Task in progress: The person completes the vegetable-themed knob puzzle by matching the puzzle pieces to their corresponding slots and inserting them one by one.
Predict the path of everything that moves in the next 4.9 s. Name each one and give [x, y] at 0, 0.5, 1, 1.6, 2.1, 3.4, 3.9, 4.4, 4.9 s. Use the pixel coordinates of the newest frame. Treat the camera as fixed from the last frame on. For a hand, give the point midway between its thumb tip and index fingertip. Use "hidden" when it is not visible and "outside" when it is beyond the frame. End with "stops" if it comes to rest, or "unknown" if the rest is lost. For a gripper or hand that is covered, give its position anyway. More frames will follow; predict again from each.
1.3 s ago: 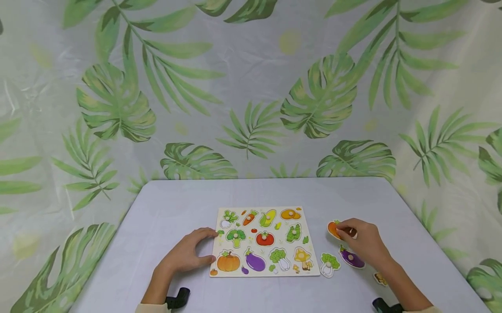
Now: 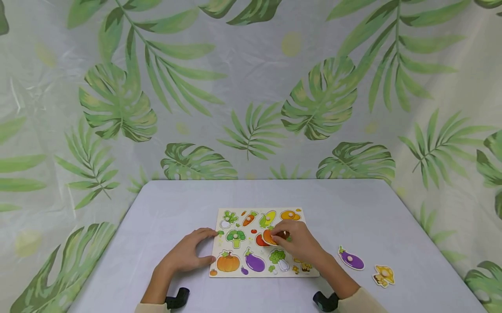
orange pumpkin puzzle piece: [273, 237] [253, 243] [237, 253] [228, 261] stops
right hand: [274, 237] [254, 243] [237, 252] [229, 259] [227, 261] [247, 251] [275, 242] [300, 234] [333, 237]

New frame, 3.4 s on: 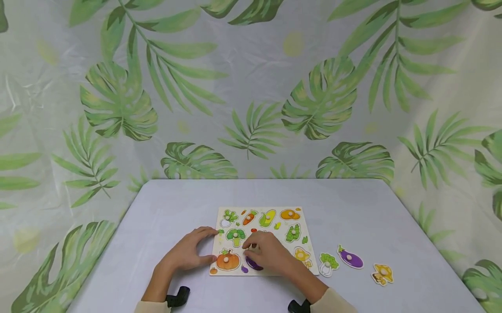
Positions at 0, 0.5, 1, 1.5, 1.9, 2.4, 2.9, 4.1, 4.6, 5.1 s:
purple eggplant puzzle piece: [351, 258] [351, 258] [351, 258] [351, 258] [351, 258] [351, 257] [350, 257] [333, 244] [310, 239] [288, 241]
right hand: [247, 250] [275, 241] [300, 233] [332, 236] [343, 245] [347, 255] [348, 257] [332, 245] [309, 241] [288, 242]

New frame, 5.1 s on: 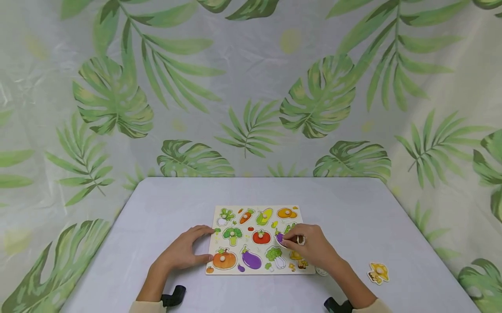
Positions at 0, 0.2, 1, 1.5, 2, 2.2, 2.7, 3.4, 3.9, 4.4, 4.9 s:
purple eggplant puzzle piece: [285, 240] [279, 241] [257, 251] [250, 257] stops
right hand: [285, 241] [279, 241] [258, 250] [250, 254] [248, 258] [249, 258] [251, 257] [273, 243] [298, 240] [318, 248] [327, 259]

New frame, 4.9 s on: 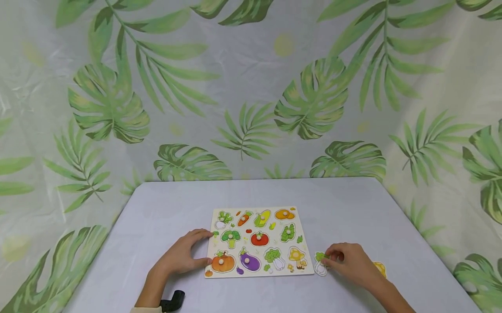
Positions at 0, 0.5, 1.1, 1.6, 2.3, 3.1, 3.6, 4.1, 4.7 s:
green and white cabbage puzzle piece: [322, 264] [322, 264] [322, 262] [324, 255] [317, 247] [302, 243] [290, 246] [282, 251] [275, 258]
right hand: [325, 258] [323, 265] [323, 262] [326, 254] [318, 246] [302, 243] [291, 246] [284, 250] [277, 257]

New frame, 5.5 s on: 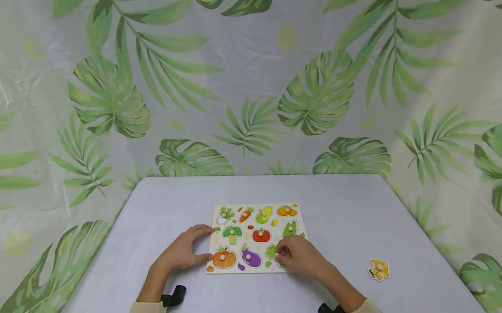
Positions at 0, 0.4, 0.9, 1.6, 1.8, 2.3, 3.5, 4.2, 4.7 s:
yellow mushroom puzzle piece: [379, 270] [379, 270] [379, 270] [379, 270] [379, 270] hidden [379, 269] [375, 264] [365, 255]
right hand: [278, 256] [278, 256] [279, 253] [300, 242] [310, 243] [344, 246] [377, 266] [376, 262] [366, 255]

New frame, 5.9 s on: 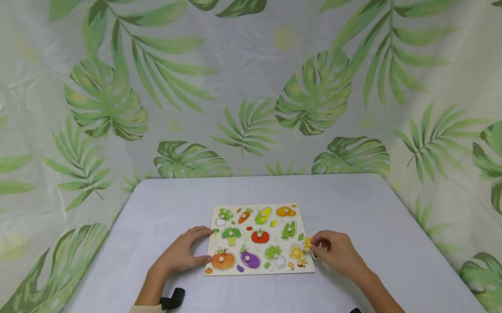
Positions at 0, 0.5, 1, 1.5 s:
yellow mushroom puzzle piece: [311, 247] [299, 254] stops
right hand: [313, 246] [300, 253] stops

